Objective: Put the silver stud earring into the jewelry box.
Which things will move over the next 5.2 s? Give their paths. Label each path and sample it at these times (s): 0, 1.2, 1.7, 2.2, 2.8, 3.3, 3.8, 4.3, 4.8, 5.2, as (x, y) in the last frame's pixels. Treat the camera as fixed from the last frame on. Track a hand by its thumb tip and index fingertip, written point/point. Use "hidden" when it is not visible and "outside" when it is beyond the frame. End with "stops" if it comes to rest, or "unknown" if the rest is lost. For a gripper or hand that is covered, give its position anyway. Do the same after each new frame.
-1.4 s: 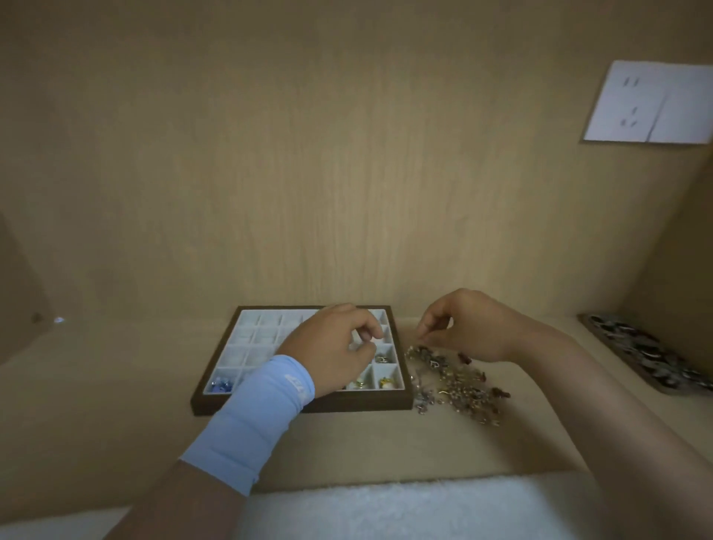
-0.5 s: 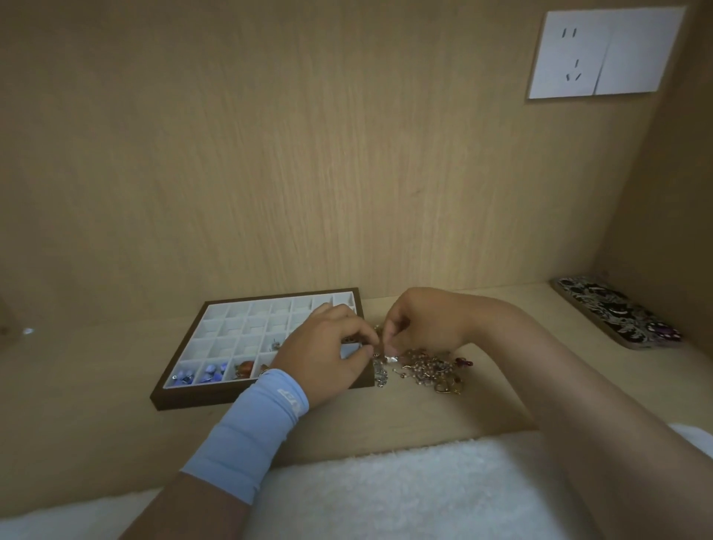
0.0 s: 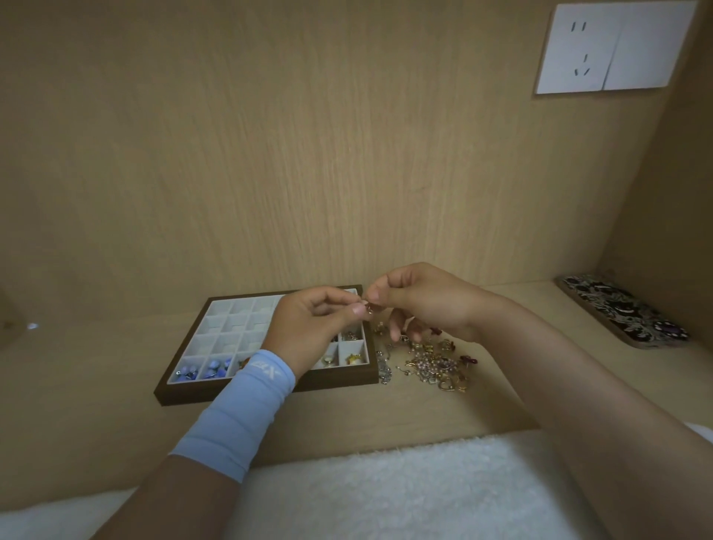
small silver ring-shaped earring: (369, 308) (231, 304) (241, 342) (240, 340) hidden hidden (251, 345) stops
small silver stud earring: hidden hidden hidden hidden hidden hidden hidden (391, 361) (379, 316) (366, 302)
left hand: (361, 309)/(361, 304) (238, 315)/(235, 307) (227, 334)/(233, 332) (235, 334)/(247, 332) (249, 343)/(253, 342) (279, 330)/(284, 325) (367, 333)/(380, 328) (366, 339)/(377, 337) (383, 327)/(377, 302) (361, 306)/(363, 297)
right hand: (370, 296)/(365, 308) (245, 303)/(238, 300) (248, 335)/(238, 333) (249, 326)/(246, 328) (251, 337)/(250, 350) (336, 299)/(330, 304) (394, 349)/(381, 348) (388, 365)/(389, 362) (382, 318)/(378, 312) (378, 318)/(367, 299)

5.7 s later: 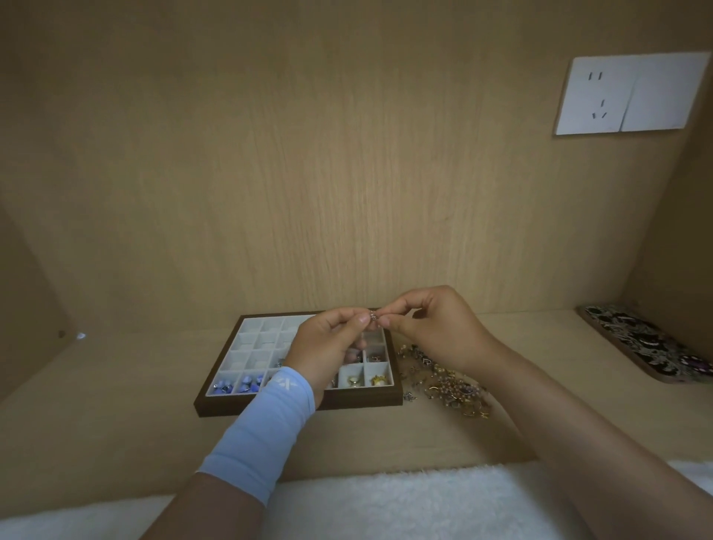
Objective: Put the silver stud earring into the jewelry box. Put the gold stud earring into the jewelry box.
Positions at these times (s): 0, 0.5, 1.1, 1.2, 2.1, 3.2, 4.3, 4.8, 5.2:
small silver stud earring: (373, 317) (296, 318) (249, 341) (251, 343) hidden (256, 362) stops
small silver stud earring: hidden hidden hidden hidden hidden (431, 319) (374, 306) (289, 318) (232, 349)
left hand: (363, 316)/(373, 316) (287, 323)/(292, 319) (221, 344)/(231, 339) (230, 352)/(237, 346) (268, 342)/(283, 336) (426, 326)/(436, 320) (366, 308)/(371, 308) (284, 319)/(288, 316) (211, 355)/(224, 341)
right hand: (383, 318)/(377, 319) (297, 317)/(295, 322) (243, 331)/(248, 340) (245, 337)/(252, 343) (324, 314)/(323, 318) (431, 324)/(431, 327) (380, 306)/(366, 305) (290, 318)/(289, 322) (234, 341)/(236, 347)

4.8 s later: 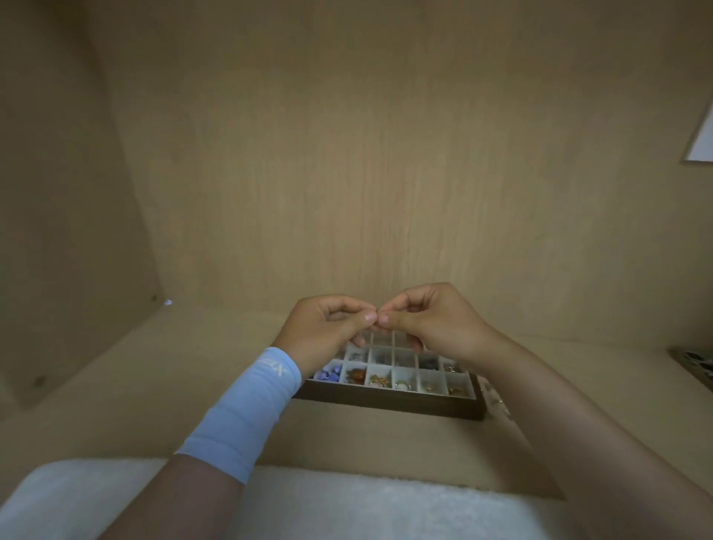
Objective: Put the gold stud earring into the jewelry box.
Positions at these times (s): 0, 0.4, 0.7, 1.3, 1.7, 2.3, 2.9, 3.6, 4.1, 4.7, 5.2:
small silver stud earring: (378, 315) (312, 337) (301, 345) (306, 349) stops
small silver stud earring: hidden hidden hidden hidden hidden (487, 396) (464, 340) (343, 335) (308, 347) (302, 347) hidden
left hand: (373, 316)/(375, 314) (290, 340)/(301, 328) (288, 340)/(303, 336) (354, 344)/(364, 334) (480, 381)/(483, 372) (473, 378)/(480, 373) (460, 333)/(463, 332) (291, 336)/(312, 338) (289, 353)/(303, 340) (285, 351)/(296, 338) (366, 358)/(378, 348)
right hand: (378, 316)/(376, 319) (314, 330)/(315, 335) (302, 339)/(302, 341) (396, 337)/(398, 343) (494, 400)/(489, 395) (485, 392)/(482, 391) (468, 333)/(466, 342) (341, 326)/(343, 335) (305, 341)/(313, 347) (304, 348)/(310, 348) (418, 337)/(421, 347)

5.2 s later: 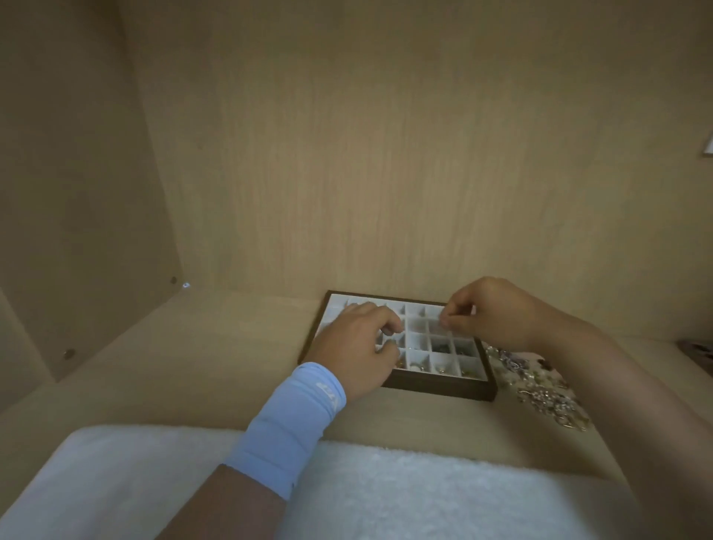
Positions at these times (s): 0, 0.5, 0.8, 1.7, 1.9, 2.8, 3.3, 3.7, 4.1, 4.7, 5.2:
tiny metal stud earring: hidden hidden (494, 367) (448, 309) (411, 299) (350, 332) hidden hidden hidden hidden hidden
tiny gold stud earring: hidden hidden hidden hidden hidden hidden hidden hidden (497, 367) (467, 305) (422, 284)
left hand: (391, 338)/(402, 329) (496, 365)/(499, 350) (487, 363)/(495, 352) (444, 312)/(445, 306) (406, 300)/(407, 299) (332, 337)/(347, 321) (354, 331)/(369, 324) (445, 335)/(460, 336) (482, 342)/(497, 348) (463, 300)/(467, 295) (423, 289)/(422, 282)
right hand: (441, 320)/(444, 330) (498, 372)/(495, 365) (492, 368)/(491, 366) (449, 303)/(445, 316) (410, 294)/(410, 304) (350, 327)/(352, 334) (390, 308)/(388, 313) (497, 337)/(489, 339) (499, 370)/(494, 365) (471, 304)/(471, 303) (422, 287)/(422, 287)

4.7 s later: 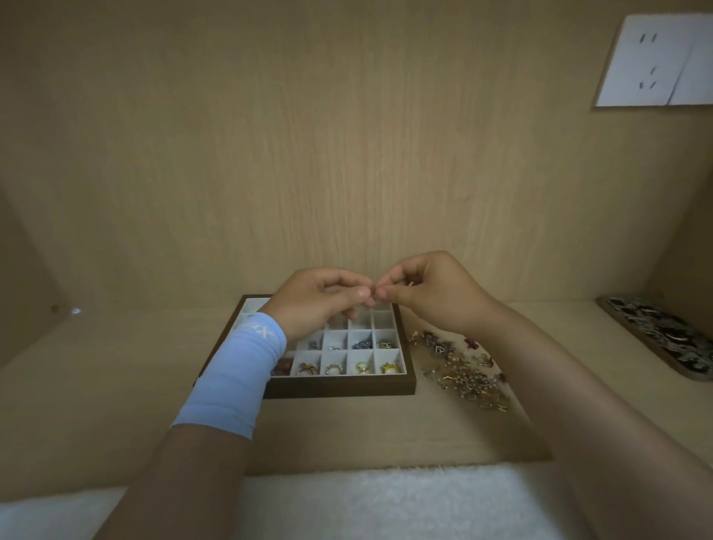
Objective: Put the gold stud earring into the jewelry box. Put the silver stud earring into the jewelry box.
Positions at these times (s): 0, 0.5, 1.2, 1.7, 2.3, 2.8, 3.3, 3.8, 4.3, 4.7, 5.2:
tiny gold stud earring: (373, 295) (326, 278) (377, 310) (376, 318) hidden hidden hidden hidden hidden hidden hidden
silver hoop-shaped earring: hidden hidden hidden hidden hidden (440, 335) (438, 325) (408, 287) (357, 312) (364, 314) hidden
left hand: (366, 291)/(372, 285) (327, 284)/(326, 276) (349, 312)/(360, 304) (349, 309)/(358, 306) (425, 340)/(430, 340) (424, 334)/(432, 330) (423, 321)/(429, 315) (403, 288)/(406, 284) (342, 308)/(355, 310) (352, 314)/(359, 318) (394, 309)/(407, 306)
right hand: (378, 294)/(377, 293) (328, 281)/(328, 281) (376, 309)/(375, 310) (373, 317)/(375, 315) (459, 337)/(448, 338) (445, 343)/(445, 341) (441, 324)/(441, 324) (411, 287)/(412, 289) (353, 307)/(363, 314) (363, 308)/(365, 314) (452, 314)/(444, 311)

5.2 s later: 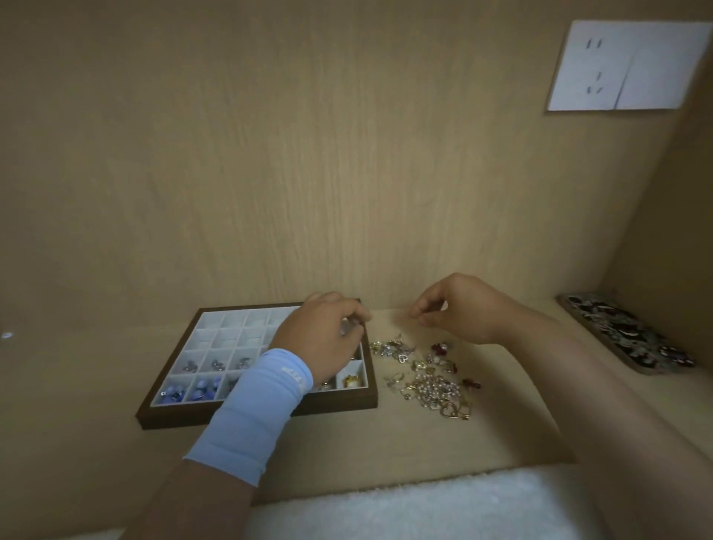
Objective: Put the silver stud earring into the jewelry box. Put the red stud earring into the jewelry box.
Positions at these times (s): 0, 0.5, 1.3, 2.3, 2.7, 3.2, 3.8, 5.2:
silver ring with small stone: hidden (402, 336) (338, 303) (302, 329) (303, 327) (298, 337) (263, 330) (242, 360)
left hand: (359, 320)/(372, 316) (397, 331)/(402, 331) (335, 307)/(335, 301) (285, 344)/(299, 348) (284, 344)/(305, 349) (292, 349)/(305, 356) (222, 329)/(235, 338) (224, 358)/(251, 348)
right hand: (418, 322)/(411, 319) (404, 328)/(401, 334) (342, 298)/(342, 296) (303, 323)/(298, 323) (302, 320)/(299, 323) (298, 331)/(297, 333) (263, 319)/(255, 322) (253, 348)/(243, 359)

